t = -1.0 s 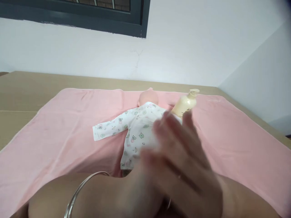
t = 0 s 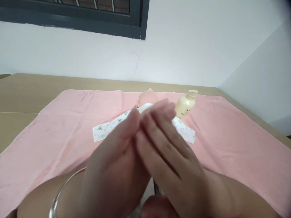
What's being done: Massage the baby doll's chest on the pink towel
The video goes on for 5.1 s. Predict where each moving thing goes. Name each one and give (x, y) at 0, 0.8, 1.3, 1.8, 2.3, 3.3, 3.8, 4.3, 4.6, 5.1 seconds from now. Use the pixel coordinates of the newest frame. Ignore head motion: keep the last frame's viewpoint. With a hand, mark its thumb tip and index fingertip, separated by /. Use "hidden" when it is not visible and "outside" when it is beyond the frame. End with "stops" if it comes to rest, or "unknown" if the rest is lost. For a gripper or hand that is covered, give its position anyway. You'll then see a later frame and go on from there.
left hand: (130, 104)/(164, 102) (148, 121)/(147, 110) (148, 121)/(145, 110) (149, 121)/(146, 109) (148, 119)/(149, 111) (150, 125)/(148, 113) (150, 121)/(151, 112) (148, 120)/(151, 112) (147, 121)/(146, 112) (145, 113)/(140, 107)
right hand: (147, 192)/(136, 133) (152, 119)/(149, 110) (152, 117)/(153, 107) (152, 118)/(151, 108) (153, 119)/(152, 110) (151, 118)/(150, 109) (152, 119)/(152, 112) (152, 120)/(151, 114) (151, 117)/(152, 111) (152, 129)/(151, 119)

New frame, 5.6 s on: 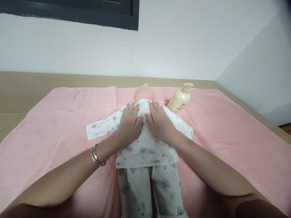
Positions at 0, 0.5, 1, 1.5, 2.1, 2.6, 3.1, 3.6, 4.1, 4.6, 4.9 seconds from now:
right hand: (146, 114)/(150, 103) (147, 117)/(152, 107) (146, 115)/(150, 105) (149, 112)/(150, 107) (149, 111)/(150, 105) (148, 117)/(148, 109) (148, 115)/(149, 108) (147, 114)/(149, 105) (148, 114)/(150, 105) (147, 114)/(146, 104) (148, 114)/(147, 102)

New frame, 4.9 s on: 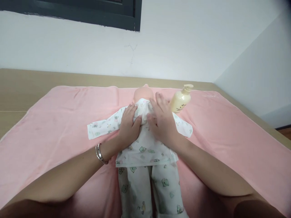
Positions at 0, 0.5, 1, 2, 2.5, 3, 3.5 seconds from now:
left hand: (139, 116)/(137, 107) (138, 116)/(137, 107) (135, 116)/(137, 107) (153, 95)/(156, 92) (179, 80)/(184, 78) (162, 100)/(167, 95) (161, 106)/(168, 102)
right hand: (149, 114)/(147, 102) (146, 115)/(143, 106) (147, 114)/(145, 102) (181, 107)/(173, 106) (187, 88)/(180, 78) (185, 88)/(178, 82) (184, 87)/(178, 81)

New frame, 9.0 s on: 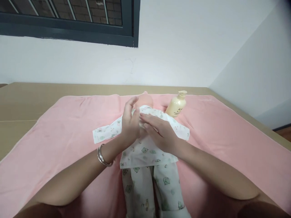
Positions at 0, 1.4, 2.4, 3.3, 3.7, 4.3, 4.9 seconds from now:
left hand: (136, 108)/(137, 98) (143, 124)/(140, 113) (143, 119)/(140, 112) (144, 121)/(141, 113) (142, 120)/(141, 113) (142, 119)/(140, 112) (143, 122)/(143, 113)
right hand: (146, 126)/(136, 119) (147, 117)/(147, 108) (148, 120)/(148, 112) (148, 116)/(151, 109) (147, 120)/(150, 112) stops

